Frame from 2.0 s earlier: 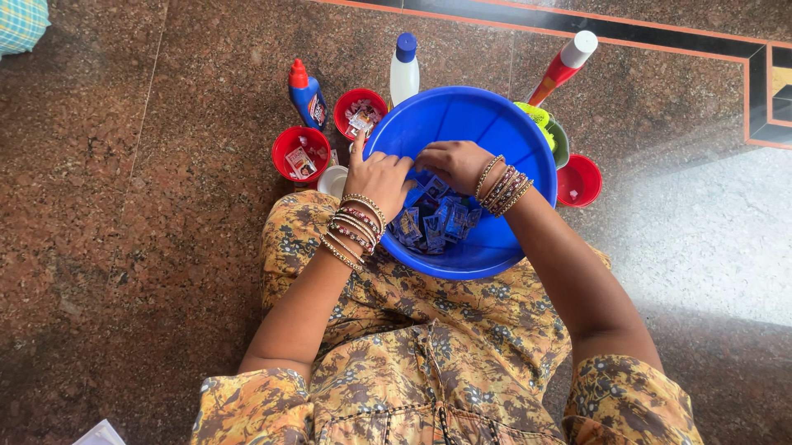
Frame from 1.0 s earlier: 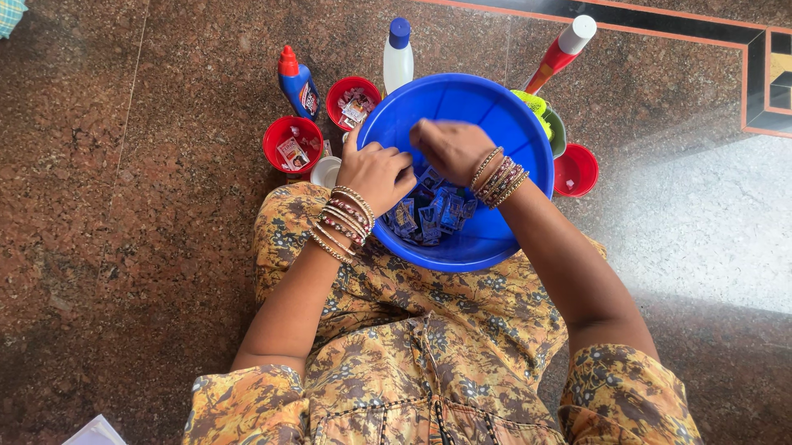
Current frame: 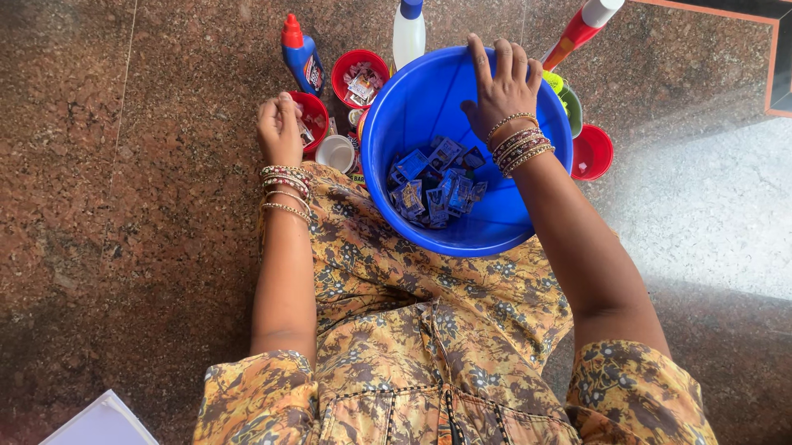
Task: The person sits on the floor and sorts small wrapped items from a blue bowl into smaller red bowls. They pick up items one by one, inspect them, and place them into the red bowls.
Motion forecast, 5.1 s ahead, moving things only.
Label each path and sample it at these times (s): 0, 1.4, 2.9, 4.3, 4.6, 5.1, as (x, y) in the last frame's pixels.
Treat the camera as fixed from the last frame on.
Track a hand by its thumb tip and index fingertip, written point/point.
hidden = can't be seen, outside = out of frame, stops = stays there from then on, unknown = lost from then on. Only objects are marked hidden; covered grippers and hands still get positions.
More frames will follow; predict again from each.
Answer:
left hand: (285, 95)/(295, 114) (474, 172)/(480, 167) (477, 168)/(473, 171) (443, 163)/(449, 155) (457, 168)/(449, 159) (452, 148)/(456, 148)

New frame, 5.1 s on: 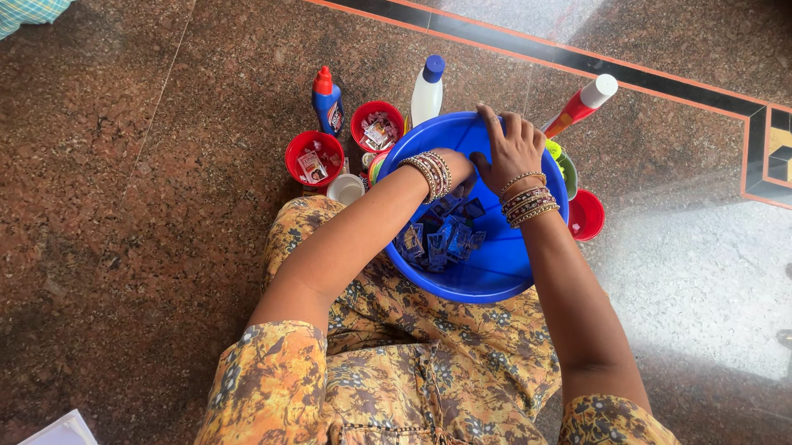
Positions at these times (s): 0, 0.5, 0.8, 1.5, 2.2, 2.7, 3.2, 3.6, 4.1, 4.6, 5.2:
left hand: (456, 193)/(459, 193) (462, 203)/(458, 202) (457, 194)/(459, 192) (461, 209)/(460, 201) (480, 195)/(461, 194) (466, 195)/(455, 189) (458, 189)/(456, 185) (458, 194)/(455, 192) (456, 166)/(461, 162) (330, 151)/(322, 148) (426, 197)/(423, 171)

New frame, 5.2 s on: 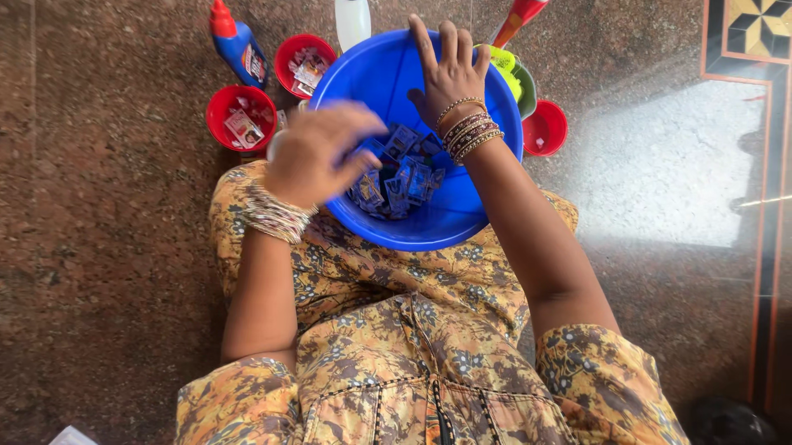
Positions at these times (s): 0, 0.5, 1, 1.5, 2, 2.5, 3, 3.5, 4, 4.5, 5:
blue plastic bucket: (416, 140) (416, 144) (422, 146) (426, 146) (427, 151) (423, 146) (416, 143) (417, 139) (428, 128) stops
left hand: (369, 155)/(359, 124) (396, 180)/(384, 165) (402, 186)/(390, 170) (402, 181)/(388, 169) (401, 182)/(389, 170) (398, 177)/(383, 167) (392, 170)/(373, 146) (397, 161)/(375, 142) (440, 243)/(417, 207) (431, 254)/(410, 229) (431, 252)/(423, 223)
right hand: (411, 98)/(416, 16) (391, 110)/(387, 96) (419, 162)/(421, 155) (394, 163)/(390, 154) (404, 155)/(398, 145) (397, 151)/(385, 142) (393, 116)/(389, 106) (393, 135)/(389, 126) (580, 71)/(584, 61) (576, 86)/(577, 79) (564, 103)/(563, 94)

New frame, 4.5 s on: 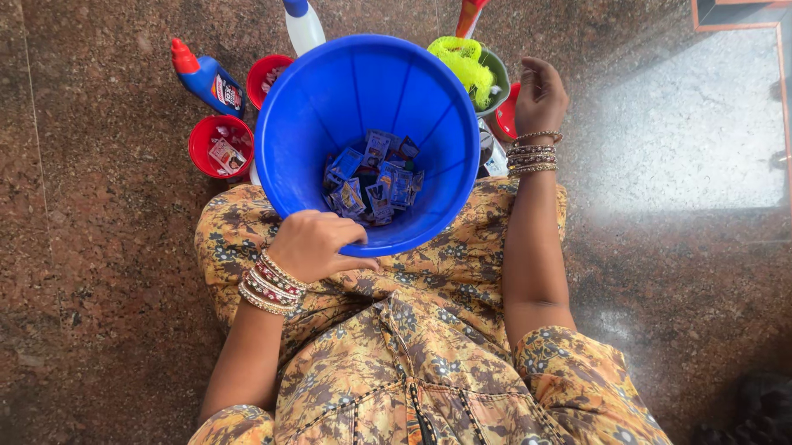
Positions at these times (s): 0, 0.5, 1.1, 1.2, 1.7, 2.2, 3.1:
blue plastic bucket: (368, 146) (365, 140) (352, 153) stops
left hand: (377, 267)/(356, 244) (378, 265)/(368, 236) (404, 189)/(405, 177) (405, 175)/(405, 167) (402, 160)/(398, 160) (400, 157)/(398, 156) (400, 155)/(400, 148)
right hand: (527, 70)/(527, 62) (498, 96)/(492, 87) (415, 125)/(408, 115) (412, 124)/(406, 113) (415, 133)/(410, 125) stops

